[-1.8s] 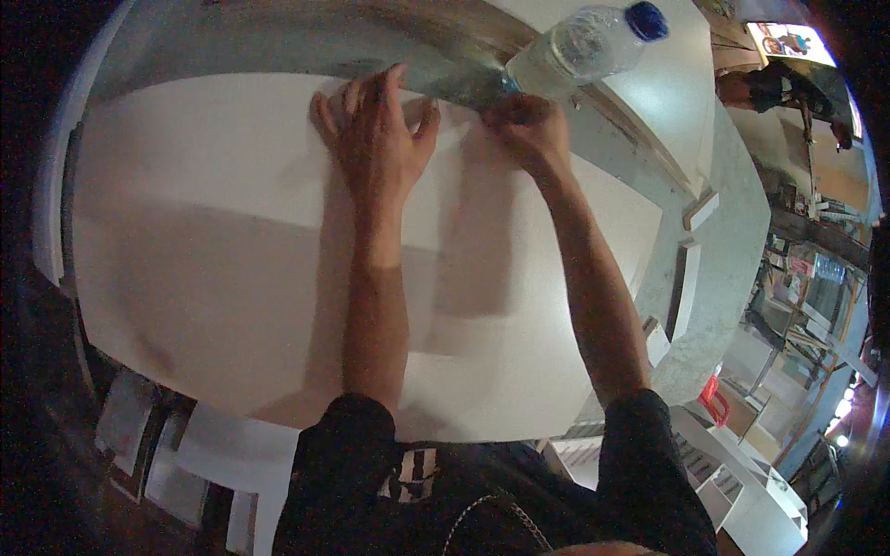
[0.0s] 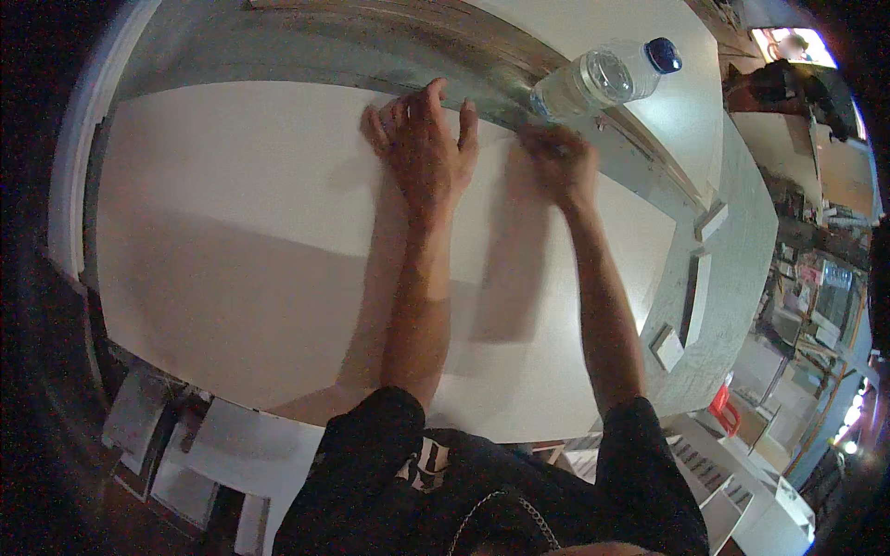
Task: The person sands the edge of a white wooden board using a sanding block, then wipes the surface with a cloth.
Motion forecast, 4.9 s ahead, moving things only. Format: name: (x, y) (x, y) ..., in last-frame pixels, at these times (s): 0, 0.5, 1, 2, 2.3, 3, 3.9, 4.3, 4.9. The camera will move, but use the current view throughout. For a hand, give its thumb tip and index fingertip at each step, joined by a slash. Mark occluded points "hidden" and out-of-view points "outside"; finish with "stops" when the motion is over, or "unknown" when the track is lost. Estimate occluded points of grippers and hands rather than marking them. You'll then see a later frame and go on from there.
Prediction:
small dark piece of sandpaper: (528, 133) (574, 151) (289, 68) (275, 72) (361, 80) (454, 105) (469, 112) (457, 111) (472, 111)
left hand: (469, 110)/(442, 87) (191, 137)/(161, 138) (169, 149)/(130, 159) (164, 150)/(129, 163) (146, 161)/(121, 170) (276, 95)/(233, 85) (271, 93)/(234, 81) (274, 95)/(238, 83) (283, 92)/(245, 82)
right hand: (528, 143)/(535, 139) (575, 149)/(577, 151) (286, 73)/(309, 73) (273, 81)/(285, 72) (362, 82)/(354, 72) (471, 106)/(469, 100) (466, 122)/(473, 114) (457, 123)/(465, 119) (476, 121)/(479, 114)

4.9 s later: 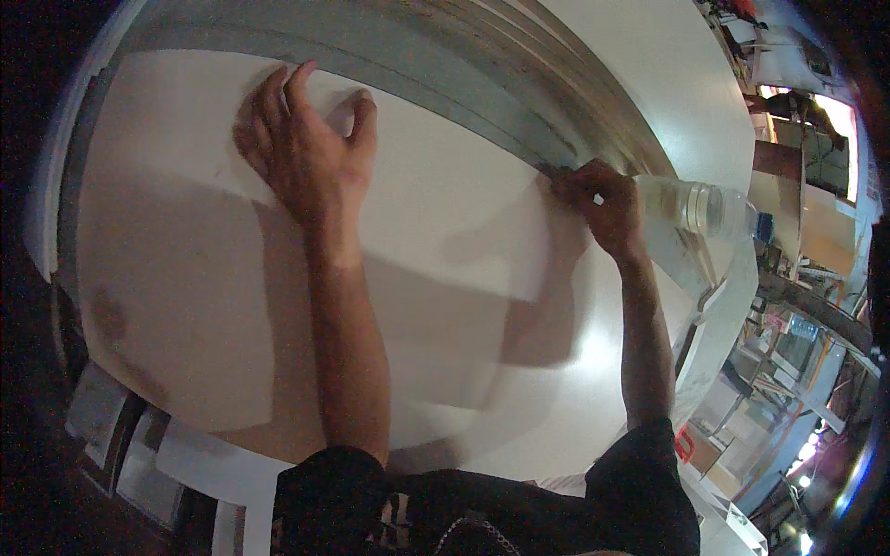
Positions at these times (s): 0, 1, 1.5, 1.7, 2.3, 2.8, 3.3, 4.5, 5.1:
small dark piece of sandpaper: (559, 177) (518, 138) (525, 149) (500, 128) (471, 77) (570, 187) (444, 115) (520, 158) (490, 147)
left hand: (361, 96)/(312, 67) (398, 110)/(349, 78) (388, 106)/(337, 76) (394, 103)/(341, 73) (374, 101)/(322, 74) (364, 98)/(315, 69) (392, 105)/(343, 76) (370, 54)/(342, 26) (371, 59)/(341, 31)
right hand: (561, 190)/(564, 182) (522, 156)/(525, 149) (522, 158)/(526, 156) (512, 145)/(517, 146) (470, 90)/(474, 83) (571, 195)/(572, 184) (453, 122)/(461, 118) (516, 170)/(521, 159) (483, 156)/(482, 142)

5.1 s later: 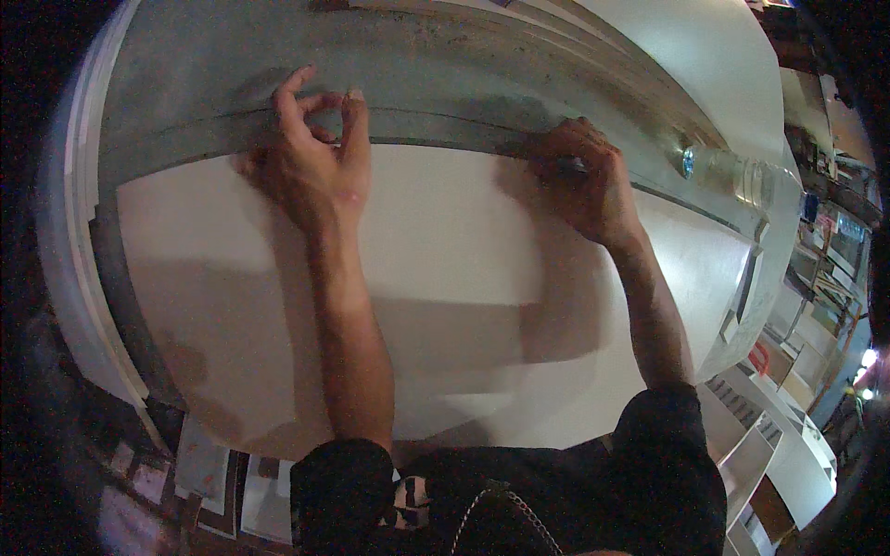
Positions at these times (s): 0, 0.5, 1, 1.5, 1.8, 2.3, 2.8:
small dark piece of sandpaper: (538, 154) (503, 147) (511, 148) (486, 137) (514, 139) (467, 135) (577, 164)
left hand: (371, 95)/(319, 74) (374, 89)/(326, 66) (372, 90)/(322, 69) (374, 87)/(329, 65) (372, 91)/(326, 70) (380, 81)/(333, 57) (359, 78)/(319, 69)
right hand: (533, 166)/(528, 153) (533, 152)/(524, 143) (521, 153)/(500, 133) (502, 152)/(488, 126) (519, 159)/(516, 147) (483, 139)/(470, 129) (581, 165)/(583, 163)

